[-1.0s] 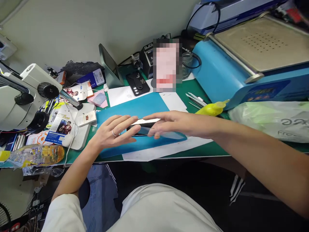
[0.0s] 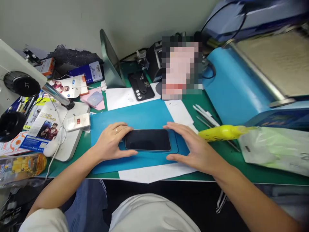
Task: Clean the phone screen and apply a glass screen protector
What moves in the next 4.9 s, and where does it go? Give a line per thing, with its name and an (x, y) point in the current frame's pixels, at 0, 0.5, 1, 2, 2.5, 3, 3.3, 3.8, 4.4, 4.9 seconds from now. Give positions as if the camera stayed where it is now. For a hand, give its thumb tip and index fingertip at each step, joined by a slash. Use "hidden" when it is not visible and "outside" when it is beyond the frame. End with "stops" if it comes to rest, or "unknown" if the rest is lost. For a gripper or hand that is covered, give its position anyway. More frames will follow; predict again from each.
left hand: (139, 154)/(135, 130) (137, 154)/(134, 130) (134, 153)/(132, 130) (135, 152)/(133, 131) (135, 151)/(135, 130) stops
right hand: (164, 154)/(164, 126) (164, 150)/(163, 128) (162, 150)/(162, 128) (163, 149)/(161, 127) stops

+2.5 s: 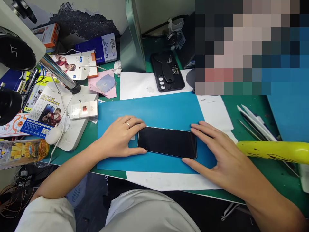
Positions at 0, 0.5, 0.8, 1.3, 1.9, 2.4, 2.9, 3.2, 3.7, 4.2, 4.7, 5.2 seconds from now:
left hand: (148, 153)/(150, 128) (147, 152)/(150, 128) (148, 152)/(149, 128) (147, 152)/(149, 127) (146, 148)/(147, 124) (147, 150)/(148, 126) (147, 152)/(149, 126) (144, 150)/(146, 123) (143, 148)/(145, 123) (143, 147)/(145, 123) stops
right hand: (183, 154)/(188, 126) (185, 155)/(189, 126) (185, 154)/(188, 126) (185, 154)/(188, 126) (184, 153)/(188, 125) (185, 153)/(188, 126) (183, 153)/(190, 122) (234, 165)/(263, 125) (230, 45)/outside (239, 60)/(254, 18) (278, 43)/outside unknown

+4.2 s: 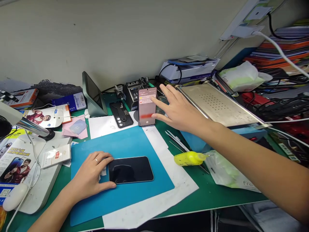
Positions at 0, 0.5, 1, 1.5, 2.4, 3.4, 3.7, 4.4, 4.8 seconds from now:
white cleaning wipe: (103, 171) (103, 171) (103, 171) (103, 171) (103, 171) (101, 171) (108, 175) (121, 186) (114, 181)
yellow squeeze bottle: (189, 159) (189, 159) (189, 159) (187, 148) (191, 151) stops
left hand: (116, 184)/(115, 159) (116, 184)/(116, 159) (116, 182)/(115, 159) (115, 182)/(115, 159) (117, 186)/(116, 160) (99, 165)/(100, 168) (104, 178)/(109, 174) (138, 216)/(130, 185) (134, 207)/(120, 178)
right hand: (152, 114)/(149, 97) (160, 109)/(162, 91) (223, 174)/(231, 148) (179, 152)/(184, 149) (190, 167)/(200, 157) (159, 187)/(153, 182) (159, 191)/(152, 184) stops

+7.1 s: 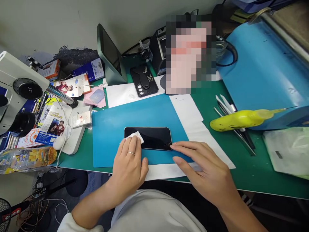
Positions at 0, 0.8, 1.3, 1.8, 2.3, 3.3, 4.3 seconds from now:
white cleaning wipe: (136, 138) (141, 138) (152, 133) (155, 137) (155, 138) (160, 132) (149, 130)
left hand: (145, 153)/(142, 136) (149, 155)/(147, 137) (160, 156)/(158, 136) (167, 158)/(166, 138) (167, 157)/(168, 137) (174, 156)/(171, 133) (167, 159)/(160, 135)
right hand: (174, 156)/(170, 147) (174, 155)/(169, 146) (174, 155)/(168, 146) (175, 154)/(171, 144) (172, 154)/(169, 146) (177, 151)/(173, 143) (180, 152)/(176, 142)

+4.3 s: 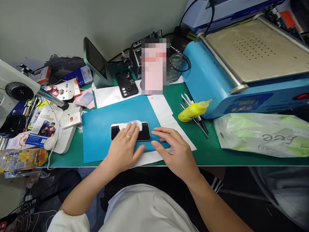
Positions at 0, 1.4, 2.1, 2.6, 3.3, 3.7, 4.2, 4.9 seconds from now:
white cleaning wipe: (131, 127) (142, 133) (139, 129) (141, 128) (112, 135) (111, 130) (110, 132) (112, 129)
left hand: (146, 150)/(141, 130) (153, 152)/(152, 131) (145, 146)/(149, 129) (149, 147)/(152, 129) (124, 151)/(121, 133) (125, 145)/(120, 126) (126, 147)/(119, 129) (128, 146)/(121, 126)
right hand: (153, 142)/(150, 134) (156, 140)/(151, 131) (152, 141)/(151, 130) (151, 140)/(150, 129) (139, 109)/(143, 104) (137, 108)/(141, 102) (136, 107)/(142, 104) (139, 103)/(145, 102)

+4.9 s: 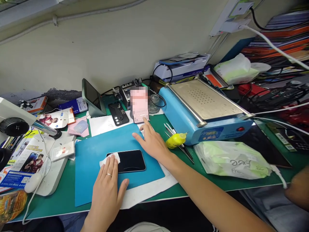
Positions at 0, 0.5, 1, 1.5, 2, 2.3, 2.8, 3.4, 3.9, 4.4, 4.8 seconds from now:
white cleaning wipe: (110, 160) (108, 164) (125, 162) (122, 161) (115, 160) (116, 162) (122, 163) (117, 160) (118, 160) (126, 162) (136, 161)
left hand: (126, 179)/(119, 158) (125, 181)/(118, 159) (141, 183)/(137, 161) (135, 181)/(133, 159) (131, 180)/(125, 157) (132, 183)/(125, 160) (140, 185)/(133, 160) (137, 179)/(127, 155) (138, 180)/(130, 157) (145, 186)/(137, 161) (158, 184)/(147, 160)
right hand: (134, 133)/(138, 131) (135, 131)/(138, 130) (130, 130)/(131, 125) (133, 132)/(134, 126) (134, 131)/(134, 127) (132, 131)/(133, 129) (138, 126)/(140, 119) (139, 125)/(140, 120) (132, 131)/(133, 126) (131, 132)/(133, 128) (130, 132)/(131, 123)

